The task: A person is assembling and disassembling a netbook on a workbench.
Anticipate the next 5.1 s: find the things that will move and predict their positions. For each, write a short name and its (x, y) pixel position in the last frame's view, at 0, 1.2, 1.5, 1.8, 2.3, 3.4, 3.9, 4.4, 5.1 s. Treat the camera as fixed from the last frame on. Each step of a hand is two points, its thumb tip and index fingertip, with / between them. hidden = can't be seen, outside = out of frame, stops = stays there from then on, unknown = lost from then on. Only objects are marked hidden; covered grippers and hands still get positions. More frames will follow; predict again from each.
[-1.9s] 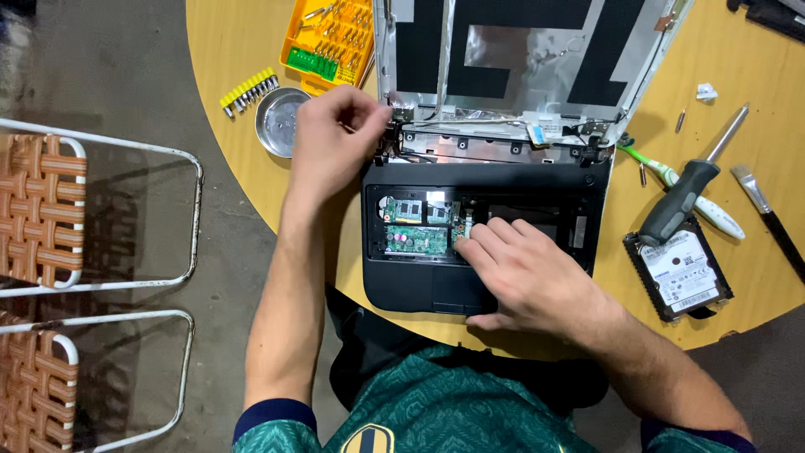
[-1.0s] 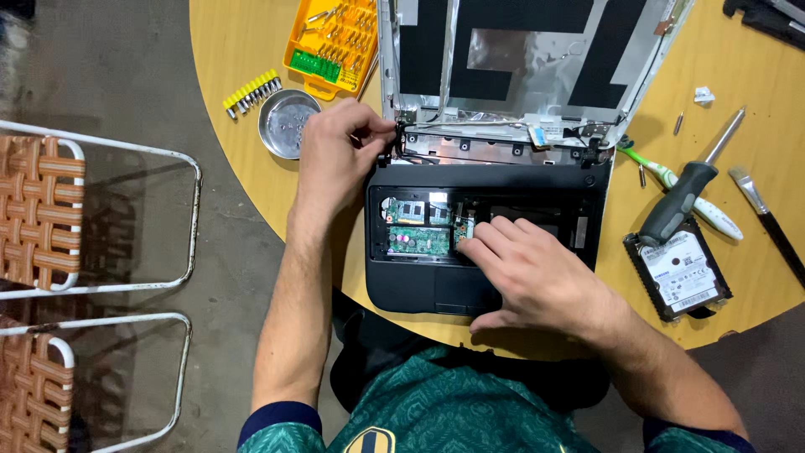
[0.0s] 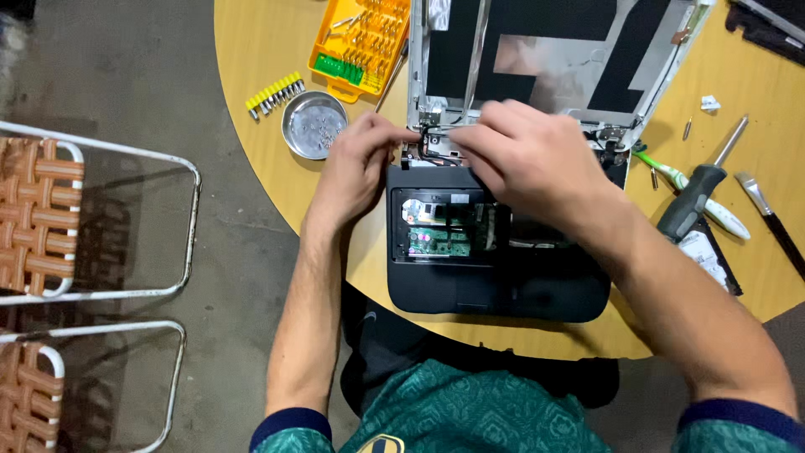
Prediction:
black netbook palmrest cover: (501, 249) (501, 249) (501, 249) (501, 249) (501, 242) (499, 222) stops
open netbook chassis with silver lid: (517, 141) (517, 141) (517, 141) (517, 141) (517, 141) (515, 123) stops
left hand: (387, 137)/(418, 136) (408, 163)/(412, 147) (373, 143)/(405, 146) (371, 150)/(395, 142) (394, 172)/(395, 155) (405, 127)/(399, 120) (408, 121)/(407, 105) (403, 123)/(413, 105) (406, 176)/(395, 158)
right hand: (462, 144)/(457, 141) (428, 130)/(417, 121) (430, 134)/(425, 131) (431, 136)/(423, 128) (475, 214)/(474, 161) (490, 177)/(486, 139) (490, 171)/(487, 138) (491, 172)/(481, 139) (583, 187)/(612, 139)

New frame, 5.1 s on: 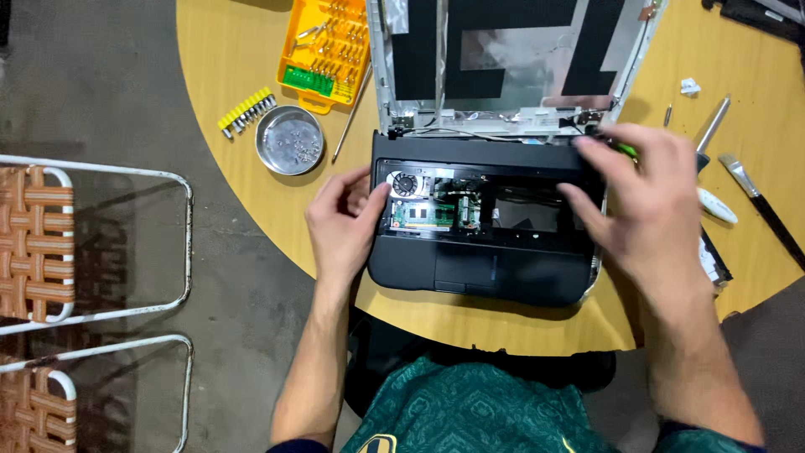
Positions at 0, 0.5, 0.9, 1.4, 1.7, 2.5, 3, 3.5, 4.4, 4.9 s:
black netbook palmrest cover: (485, 218) (482, 216) (487, 213) (489, 219) (496, 219) (507, 259) (542, 339) (590, 397) (569, 381) (509, 244)
open netbook chassis with silver lid: (492, 128) (493, 131) (494, 129) (497, 133) (500, 133) stops
left hand: (384, 187)/(372, 169) (379, 188)/(374, 185) (382, 188)/(374, 182) (385, 209)/(380, 199) (396, 217)/(389, 206) (390, 249)/(384, 255) (417, 335)/(425, 338) (516, 137)/(507, 129) (469, 98)/(470, 98) (440, 87)/(429, 82)
right hand: (563, 186)/(587, 137) (579, 202)/(608, 182) (580, 188)/(609, 165) (586, 186)/(610, 165) (591, 186)/(613, 162) (617, 221)/(644, 190) (693, 289)/(701, 276) (771, 369)/(772, 354) (749, 352)/(714, 364) (650, 197)/(653, 187)

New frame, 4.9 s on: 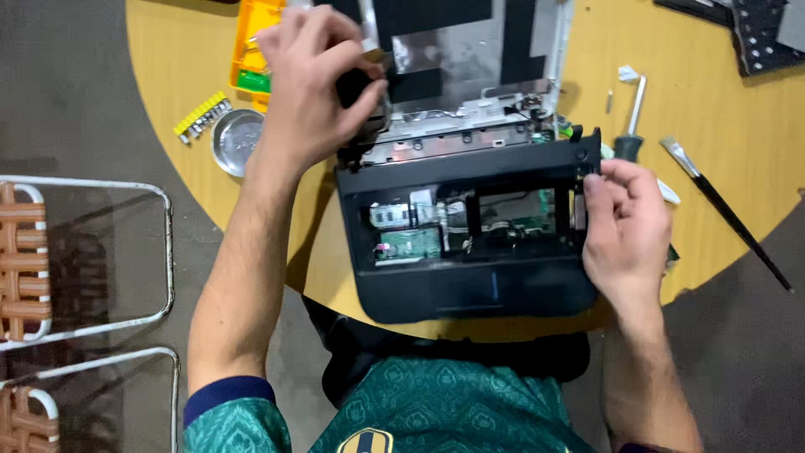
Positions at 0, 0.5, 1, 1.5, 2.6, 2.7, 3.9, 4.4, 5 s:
black netbook palmrest cover: (472, 234) (454, 209) (462, 209) stops
open netbook chassis with silver lid: (453, 131) (442, 119) stops
left hand: (382, 81)/(369, 77) (373, 74)/(361, 69) (297, 139)/(298, 133) (324, 205)/(334, 172) (299, 244)/(328, 232) (290, 223)/(319, 208) (340, 135)/(341, 104) (340, 132)/(342, 107) (344, 132)/(345, 112)
right hand: (595, 179)/(599, 170) (555, 148)/(561, 144) (564, 151)/(568, 145) (562, 147)/(566, 143) (565, 141)/(569, 137) (565, 139)/(569, 137) (566, 146)/(572, 139) (567, 147)/(573, 142) (568, 148)/(571, 147)

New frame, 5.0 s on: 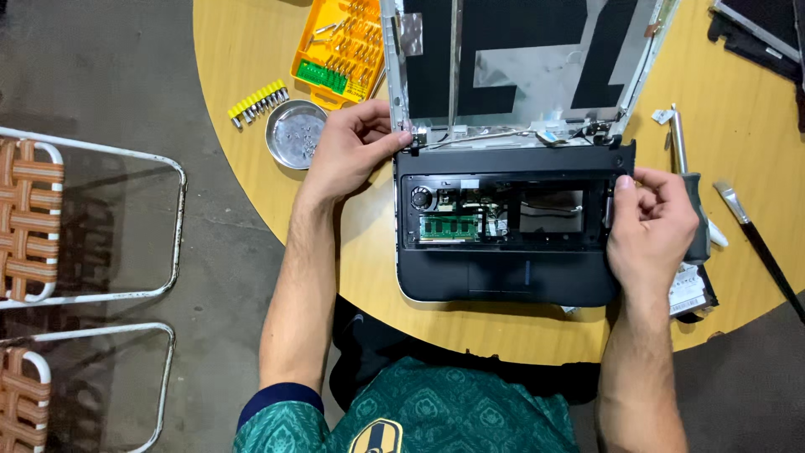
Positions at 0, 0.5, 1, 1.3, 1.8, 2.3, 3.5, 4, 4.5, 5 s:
open netbook chassis with silver lid: (508, 131) (507, 130) (505, 131) (501, 134) (506, 135) (503, 139) (497, 144) (502, 143) (508, 137) (511, 137)
left hand: (412, 136)/(415, 116) (411, 137)/(413, 116) (422, 133)/(393, 131) (410, 159)/(404, 126) (428, 150)/(414, 122) (423, 143)/(412, 119) (415, 151)/(409, 121) (410, 150)/(406, 125) (404, 162)/(386, 126) (399, 198)/(397, 168)
right hand: (627, 179)/(630, 178) (623, 177)/(625, 175) (622, 176)/(623, 178) (617, 176)/(628, 148) (620, 136)/(627, 127) (606, 144)/(626, 142) (602, 153)/(623, 148) (600, 156)/(626, 145) (616, 183)/(648, 158) (579, 247)/(601, 213)

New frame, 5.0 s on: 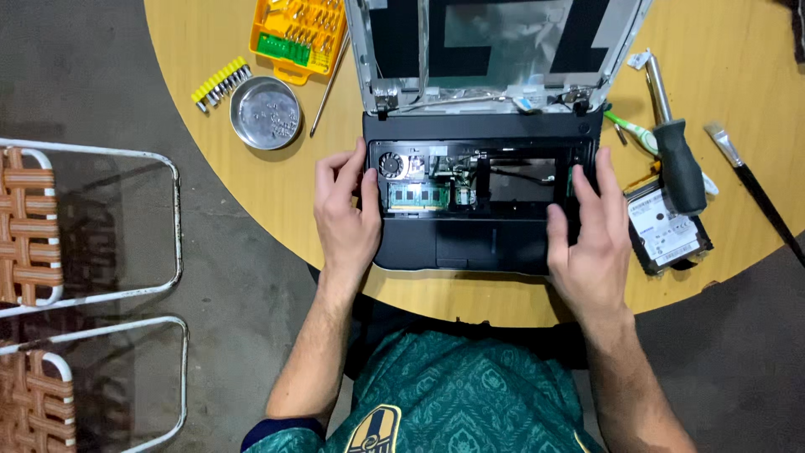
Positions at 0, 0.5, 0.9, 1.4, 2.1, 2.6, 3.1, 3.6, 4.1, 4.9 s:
black netbook palmrest cover: (478, 195) (477, 197) (477, 197) (474, 196) (474, 195) (479, 185) (467, 165) (473, 160) stops
open netbook chassis with silver lid: (482, 97) (479, 101) (478, 100) (477, 100) (474, 102) (483, 93) (474, 75) (481, 70) stops
left hand: (368, 172)/(362, 141) (372, 185)/(360, 143) (381, 183)/(380, 160) (365, 199)/(357, 173) (373, 235)/(359, 198) (426, 266)/(417, 216) (425, 245)/(416, 200) (433, 245)/(418, 189) (434, 248)/(429, 193) (434, 245)/(430, 193)
right hand: (557, 208)/(576, 169) (568, 202)/(583, 166) (572, 203)/(581, 165) (571, 206)/(578, 167) (563, 209)/(580, 171) (550, 276)/(563, 202) (553, 279)/(581, 232) (548, 272)/(560, 247) (510, 240)/(518, 189) (508, 244)/(514, 189)

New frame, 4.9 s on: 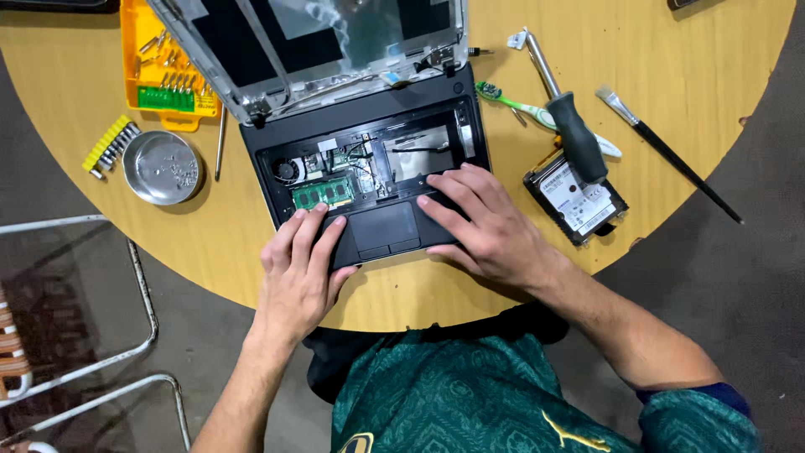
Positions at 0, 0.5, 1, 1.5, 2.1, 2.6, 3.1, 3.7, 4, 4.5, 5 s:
black netbook palmrest cover: (371, 175) (372, 177) (376, 173) (369, 187) (365, 187) (362, 185) (360, 186) (340, 208) (334, 210) (333, 207) (343, 203)
open netbook chassis with silver lid: (352, 86) (353, 87) (352, 83) (344, 94) (339, 99) (340, 99) (337, 98) (313, 122) (308, 124) (308, 121) (326, 116)
left hand: (358, 269)/(343, 219) (371, 267)/(347, 216) (447, 245)/(427, 189) (436, 257)/(425, 194) (437, 252)/(426, 196) (434, 252)/(423, 202) (443, 250)/(419, 194) (424, 268)/(399, 216) (418, 271)/(396, 221) (417, 267)/(396, 215) (421, 266)/(401, 216)
right hand: (423, 255)/(417, 200) (429, 254)/(414, 203) (440, 247)/(424, 203) (451, 254)/(444, 222) (446, 255)/(434, 203) (450, 263)/(434, 211) (447, 258)/(441, 213) (447, 83)/(423, 93) (440, 102)/(410, 122) (428, 96)/(407, 134) (454, 130)/(429, 136)

